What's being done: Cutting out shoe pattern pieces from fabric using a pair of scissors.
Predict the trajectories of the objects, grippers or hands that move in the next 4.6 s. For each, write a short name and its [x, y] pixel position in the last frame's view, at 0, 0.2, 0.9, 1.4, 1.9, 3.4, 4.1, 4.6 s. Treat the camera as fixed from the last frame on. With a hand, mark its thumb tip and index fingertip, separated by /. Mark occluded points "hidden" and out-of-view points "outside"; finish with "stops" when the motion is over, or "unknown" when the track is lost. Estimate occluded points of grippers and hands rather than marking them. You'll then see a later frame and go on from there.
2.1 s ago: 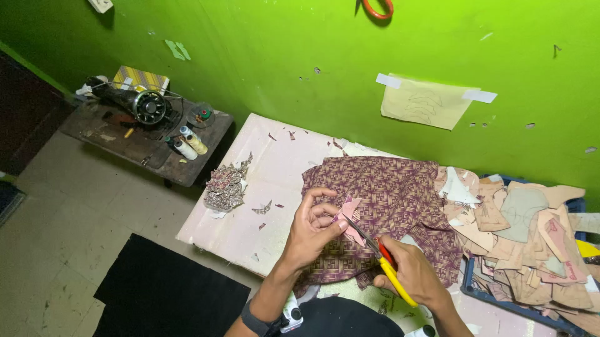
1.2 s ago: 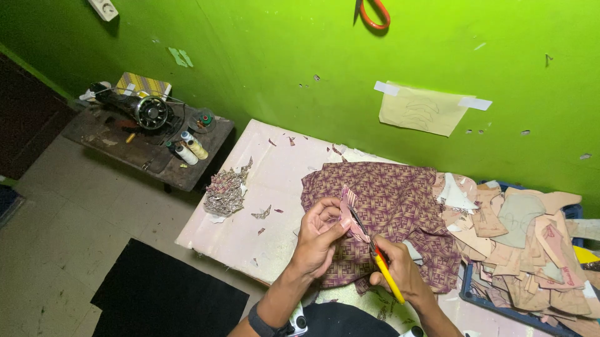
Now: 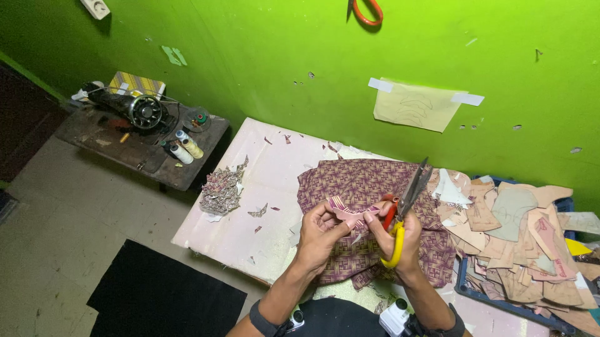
scissors with red and yellow handles: [401, 210] [398, 209] [398, 207] [404, 204] [404, 194] [392, 195] [389, 198] [386, 200]
pink pattern piece with fabric cutout: [354, 215] [355, 218] [364, 227] [361, 222] [364, 230] [363, 231] [357, 220] [355, 218]
left hand: [351, 222]/[346, 210] [345, 217]/[342, 210] [355, 238]/[355, 231] [355, 234]/[355, 227] [350, 247]/[359, 231] [355, 244]/[359, 231] [352, 222]/[352, 213] [348, 214]/[349, 209]

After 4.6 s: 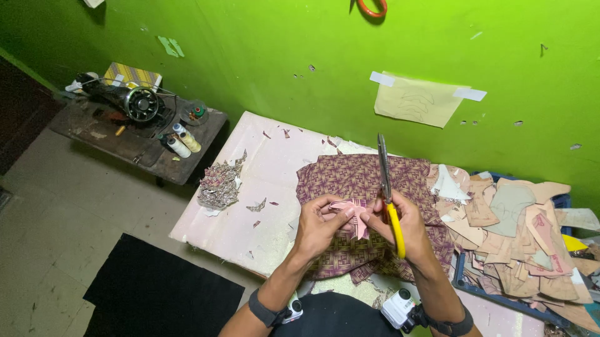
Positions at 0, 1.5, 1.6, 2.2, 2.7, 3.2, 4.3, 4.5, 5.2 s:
scissors with red and yellow handles: [387, 196] [390, 200] [390, 199] [394, 194] [392, 194] [394, 194] [365, 231] [363, 228] [361, 227]
pink pattern piece with fabric cutout: [356, 213] [357, 212] [357, 212] [358, 217] [358, 214] [356, 212] [326, 176] [329, 177] [332, 179]
left hand: [349, 210]/[351, 204] [352, 212]/[351, 208] [352, 213]/[352, 208] [353, 214]/[354, 209] [350, 213]/[350, 207] [351, 211]/[348, 202] [326, 182]/[319, 175] [331, 183]/[323, 178] [335, 187]/[326, 181]
right hand: [364, 216]/[375, 211] [366, 213]/[376, 206] [367, 212]/[378, 207] [367, 214]/[379, 206] [368, 214]/[380, 206] [366, 216]/[380, 208] [365, 243]/[361, 243] [365, 244]/[356, 243] [363, 240]/[354, 243]

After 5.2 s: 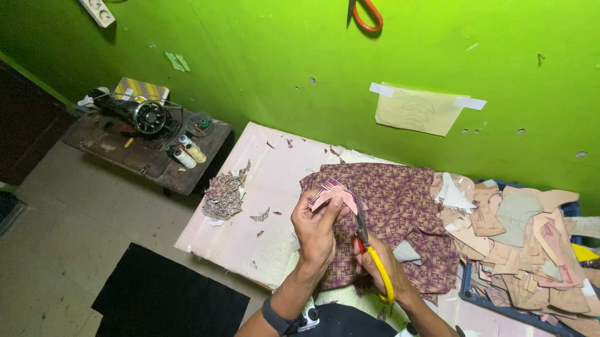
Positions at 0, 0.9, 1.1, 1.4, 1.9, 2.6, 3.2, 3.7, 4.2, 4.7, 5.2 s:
scissors with red and yellow handles: [365, 240] [368, 242] [366, 240] [366, 239] [376, 238] [371, 244] [372, 244] [374, 247] [372, 246] [367, 246] [390, 234]
pink pattern piece with fabric cutout: [335, 192] [334, 191] [336, 192] [336, 194] [336, 195] [340, 203] [342, 204] [342, 206] [346, 211] [345, 212] [354, 242]
left hand: [338, 200]/[329, 194] [335, 197]/[331, 191] [338, 199]/[334, 193] [340, 201]/[333, 196] [338, 203]/[333, 193] [341, 208]/[337, 200] [344, 210]/[340, 202] [344, 213]/[340, 205] [350, 220]/[347, 213] [348, 217]/[345, 213] [353, 250]/[353, 238]
right hand: [367, 254]/[359, 256] [366, 259]/[368, 261] [367, 259]/[365, 259] [367, 256]/[364, 258] [377, 253]/[367, 257] [371, 260]/[371, 260] [378, 259]/[372, 264] [378, 267]/[379, 264] [375, 266]/[370, 259] [370, 264]/[366, 266] [363, 255]/[374, 246]

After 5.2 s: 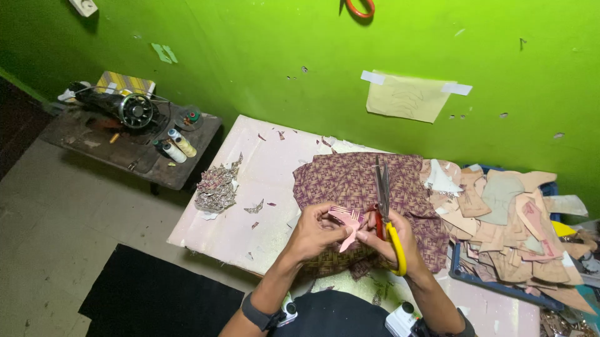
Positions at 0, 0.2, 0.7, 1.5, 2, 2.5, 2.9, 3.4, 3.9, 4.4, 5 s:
scissors with red and yellow handles: [384, 214] [388, 215] [356, 243] [309, 252] [300, 251] [295, 248] [301, 250] [305, 247] [310, 244] [314, 240] [313, 236]
pink pattern piece with fabric cutout: [350, 223] [346, 225] [313, 212] [288, 220] [276, 220] [271, 218] [271, 219] [275, 215] [280, 210] [288, 210] [295, 209]
left hand: [350, 230]/[349, 219] [345, 233]/[346, 221] [312, 215]/[313, 205] [289, 221]/[291, 212] [275, 221]/[279, 213] [268, 218]/[273, 210] [269, 221]/[273, 211] [273, 216]/[277, 206] [279, 211]/[277, 207] [285, 212]/[283, 207] [294, 210]/[290, 205]
right hand: [359, 236]/[369, 226] [358, 231]/[370, 226] [345, 254]/[353, 253] [299, 261]/[305, 268] [291, 262]/[298, 270] [291, 259]/[294, 269] [297, 262]/[304, 272] [301, 260]/[307, 269] [302, 259]/[314, 262] [306, 256]/[319, 258] [308, 248]/[313, 256]

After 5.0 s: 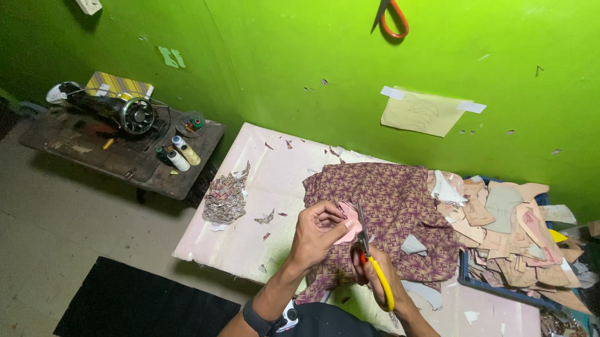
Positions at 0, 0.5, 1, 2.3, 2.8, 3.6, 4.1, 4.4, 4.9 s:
scissors with red and yellow handles: [366, 249] [371, 244] [394, 234] [363, 252] stops
pink pattern piece with fabric cutout: [351, 223] [345, 217] [354, 240] [342, 227] stops
left hand: [350, 224]/[344, 219] [344, 219]/[339, 215] [354, 243]/[350, 236] [341, 222]/[339, 214] [341, 223]/[337, 214] stops
right hand: [368, 262]/[361, 269] [368, 259]/[363, 266] [362, 241]/[374, 237] [362, 265]/[358, 270] [363, 265]/[360, 273] [362, 264]/[362, 274] [364, 264]/[360, 273] [366, 264]/[362, 275] [364, 265]/[367, 274]

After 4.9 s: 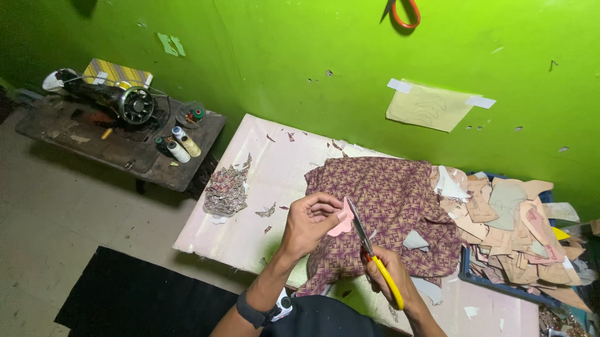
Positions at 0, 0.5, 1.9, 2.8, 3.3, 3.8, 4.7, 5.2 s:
scissors with red and yellow handles: [368, 248] [370, 249] [369, 246] [370, 247] [370, 248] [375, 248] [423, 310] [419, 302]
pink pattern piece with fabric cutout: [344, 219] [345, 225] [351, 228] [351, 230] [353, 235] [349, 231] [388, 269] [420, 304]
left hand: [343, 215]/[340, 205] [346, 219]/[345, 210] [351, 224]/[352, 210] [351, 226]/[351, 212] [353, 231]/[354, 218] [350, 227]/[349, 212] [391, 265]/[389, 261] [424, 299]/[419, 298]
right hand: [367, 261]/[369, 270] [365, 264]/[370, 268] [370, 262]/[366, 266] [372, 263]/[367, 270] [371, 265]/[363, 264] [365, 257]/[372, 268] [426, 324]/[437, 316] [439, 309]/[434, 302]

